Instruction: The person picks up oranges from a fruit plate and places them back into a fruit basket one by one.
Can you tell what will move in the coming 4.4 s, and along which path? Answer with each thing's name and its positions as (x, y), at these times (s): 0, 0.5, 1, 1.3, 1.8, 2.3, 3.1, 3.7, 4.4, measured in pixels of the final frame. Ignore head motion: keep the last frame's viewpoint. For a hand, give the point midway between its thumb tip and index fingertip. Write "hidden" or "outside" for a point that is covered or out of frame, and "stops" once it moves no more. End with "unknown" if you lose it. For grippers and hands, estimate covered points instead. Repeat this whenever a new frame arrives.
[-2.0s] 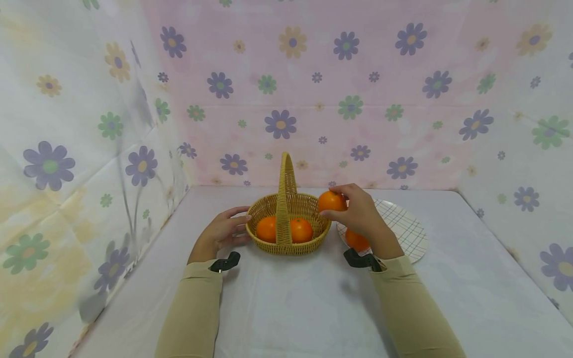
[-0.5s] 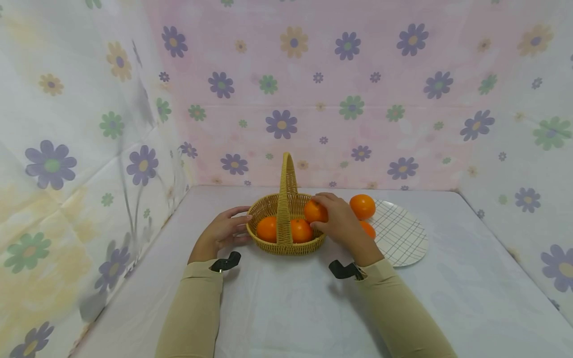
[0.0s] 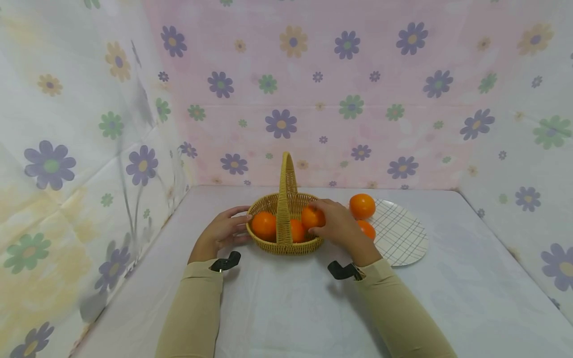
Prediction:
right hand: (302, 217) (301, 221) (301, 223) (301, 224) (300, 225) (304, 223) (330, 219) (350, 217) (361, 225)

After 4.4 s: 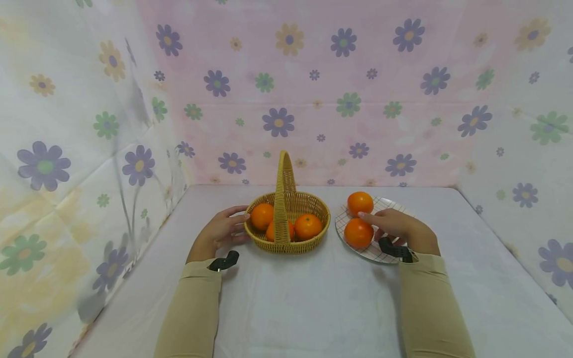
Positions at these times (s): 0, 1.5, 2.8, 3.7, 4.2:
orange: (358, 234) (358, 224) (342, 206) (314, 201) (308, 205)
right hand: (359, 224) (355, 222) (336, 205) (308, 202) (304, 205)

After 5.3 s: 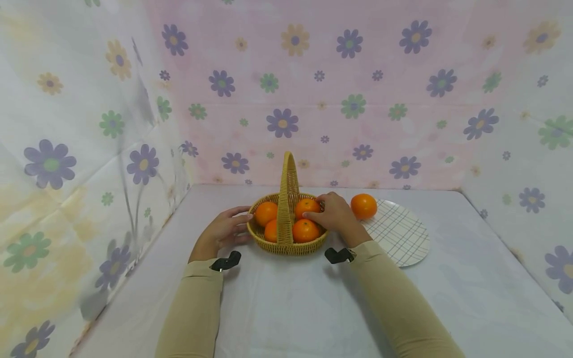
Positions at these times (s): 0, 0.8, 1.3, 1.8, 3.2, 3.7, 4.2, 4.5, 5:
right hand: (305, 208) (305, 209) (307, 211) (311, 211) (353, 200) (355, 201) (358, 203) (363, 203) (363, 201)

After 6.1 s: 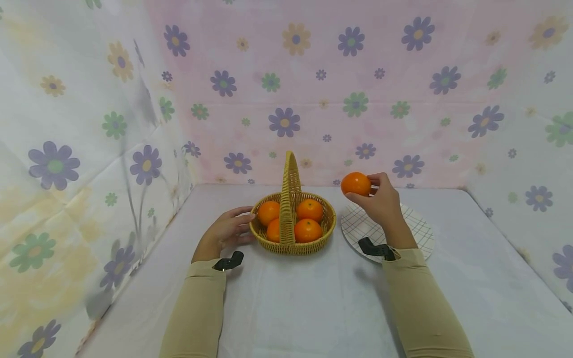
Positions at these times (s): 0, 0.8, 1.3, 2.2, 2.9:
orange: (355, 186) (333, 187) (318, 195) (301, 205) (297, 206)
right hand: (352, 185) (328, 185) (309, 192) (288, 206) (286, 208)

